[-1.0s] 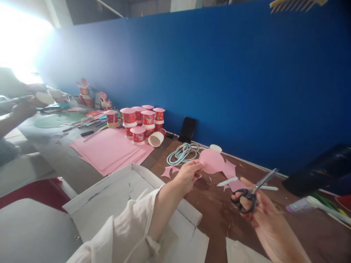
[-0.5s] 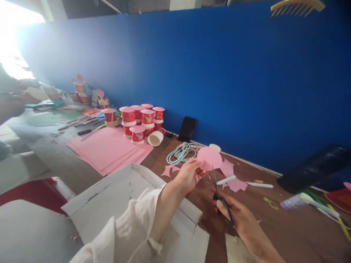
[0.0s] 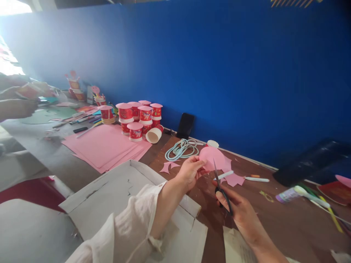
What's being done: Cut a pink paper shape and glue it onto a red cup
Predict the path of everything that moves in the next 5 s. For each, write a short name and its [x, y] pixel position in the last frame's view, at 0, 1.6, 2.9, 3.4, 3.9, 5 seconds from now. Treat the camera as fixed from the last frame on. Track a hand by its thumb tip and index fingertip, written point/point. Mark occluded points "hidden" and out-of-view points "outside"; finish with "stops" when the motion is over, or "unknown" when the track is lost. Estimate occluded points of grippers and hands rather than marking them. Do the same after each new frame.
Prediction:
pink paper circle: [212, 159] [212, 159] [208, 162] [210, 168] [213, 172] [216, 192]
black-handled scissors: [219, 186] [208, 182] [265, 202] stops
purple and white glue stick: [288, 194] [288, 194] [288, 194] [288, 194] [292, 191] [243, 175]
left hand: [209, 159]/[203, 160] [209, 160]/[203, 161] [207, 163]/[203, 163] [206, 169]/[203, 167] [206, 174]/[204, 170] [222, 179]/[222, 166]
right hand: [217, 192]/[213, 182] [215, 194]/[213, 184] [256, 204]/[258, 204] unknown

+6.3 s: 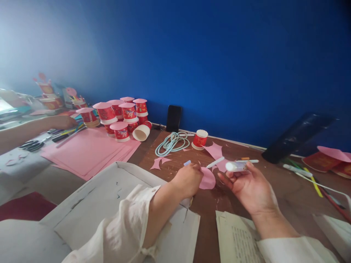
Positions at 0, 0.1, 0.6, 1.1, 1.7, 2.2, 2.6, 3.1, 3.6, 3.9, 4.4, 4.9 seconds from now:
pink paper circle: [206, 178] [207, 179] [207, 180] [209, 178] [209, 180] [205, 185] [204, 182] [204, 186] [203, 186] [204, 186] [204, 186] [205, 184]
purple and white glue stick: [237, 167] [240, 167] [229, 173] [227, 172] [226, 173] [223, 175] [216, 176] [210, 177] [208, 180] [208, 182] [207, 180] [229, 176]
left hand: [195, 182]/[198, 184] [194, 182]/[198, 185] [199, 183]/[200, 184] [218, 191]/[203, 182] [217, 196]/[202, 187] [208, 177]/[204, 181] [204, 174]/[205, 177] stops
right hand: [246, 162]/[242, 165] [249, 162]/[246, 164] [239, 164]/[230, 161] [236, 164]/[230, 163] [236, 166]/[228, 161] [231, 167]/[224, 163] [220, 173]/[219, 171] [209, 177]/[213, 176] [208, 182]/[210, 178] [209, 183]/[210, 179] [207, 181]/[209, 179] [233, 169]/[232, 169]

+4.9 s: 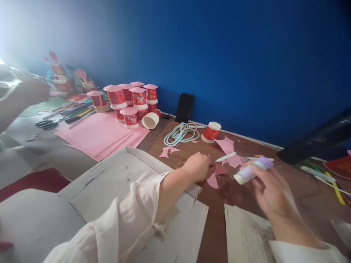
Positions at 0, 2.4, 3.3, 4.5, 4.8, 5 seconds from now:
pink paper circle: [216, 176] [216, 176] [224, 173] [233, 157] [232, 158] [231, 159]
purple and white glue stick: [252, 170] hidden [298, 172] stops
left hand: [213, 168]/[213, 171] [208, 173]/[207, 167] [215, 162]/[210, 157] [233, 160]/[222, 162] [231, 161]/[223, 163] [228, 154]/[222, 161]

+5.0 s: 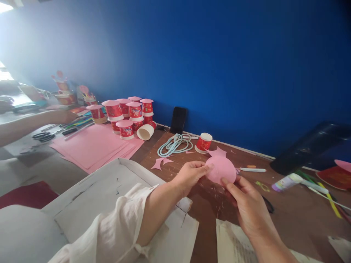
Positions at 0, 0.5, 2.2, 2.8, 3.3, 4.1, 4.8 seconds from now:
pink paper circle: [220, 170] [220, 170] [216, 170] [220, 168] [211, 165] [223, 173] [222, 169]
left hand: [216, 165]/[212, 172] [213, 169]/[210, 172] [216, 173]/[211, 169] [223, 177]/[216, 172] [216, 168]/[211, 169] [219, 181]/[214, 182] [210, 171]/[210, 168]
right hand: [223, 178]/[221, 173] [221, 177]/[219, 173] [215, 178]/[214, 175] [214, 178]/[212, 176] [210, 180]/[210, 176] [220, 175]/[218, 171] unknown

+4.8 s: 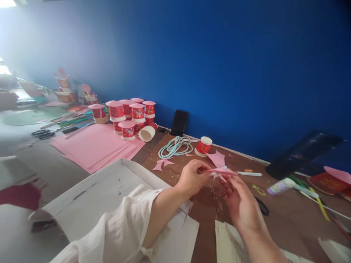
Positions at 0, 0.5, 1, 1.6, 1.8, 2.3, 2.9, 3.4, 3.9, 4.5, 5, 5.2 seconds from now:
pink paper circle: [221, 172] [231, 179] [235, 176] [245, 176] [240, 175] [226, 175] [216, 170] [214, 173] [213, 175] stops
red paper cup: [203, 146] [203, 146] [204, 144] [217, 176] [217, 182] [210, 187] stops
left hand: [210, 173]/[210, 171] [199, 155]/[198, 143] [210, 149]/[197, 138] [214, 185]/[206, 159] [214, 192]/[208, 170] [205, 162]/[201, 166] [208, 162]/[199, 170] [207, 166]/[198, 172] [207, 168]/[199, 174] [211, 163]/[202, 169] [210, 165]/[202, 170] [208, 166]/[202, 170]

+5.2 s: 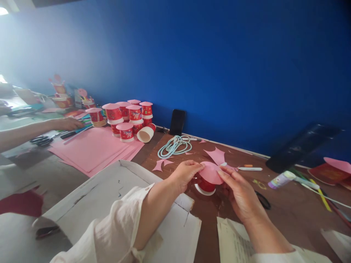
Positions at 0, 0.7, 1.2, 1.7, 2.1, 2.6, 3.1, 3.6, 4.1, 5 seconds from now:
left hand: [207, 163]/[202, 168] [204, 165]/[201, 166] [206, 161]/[209, 160] [209, 166]/[212, 165] [209, 166]/[212, 166] [208, 170]/[205, 156] [207, 174]/[204, 154] [208, 173]/[201, 153] [207, 173]/[210, 159] [205, 171]/[206, 156]
right hand: [219, 170]/[219, 166] [218, 170]/[214, 167] [224, 169]/[216, 161] [218, 169]/[213, 167] [218, 168]/[213, 168] [221, 173]/[230, 159] [215, 173]/[222, 162] [215, 174]/[222, 163] [214, 179]/[216, 163] [214, 180]/[224, 160]

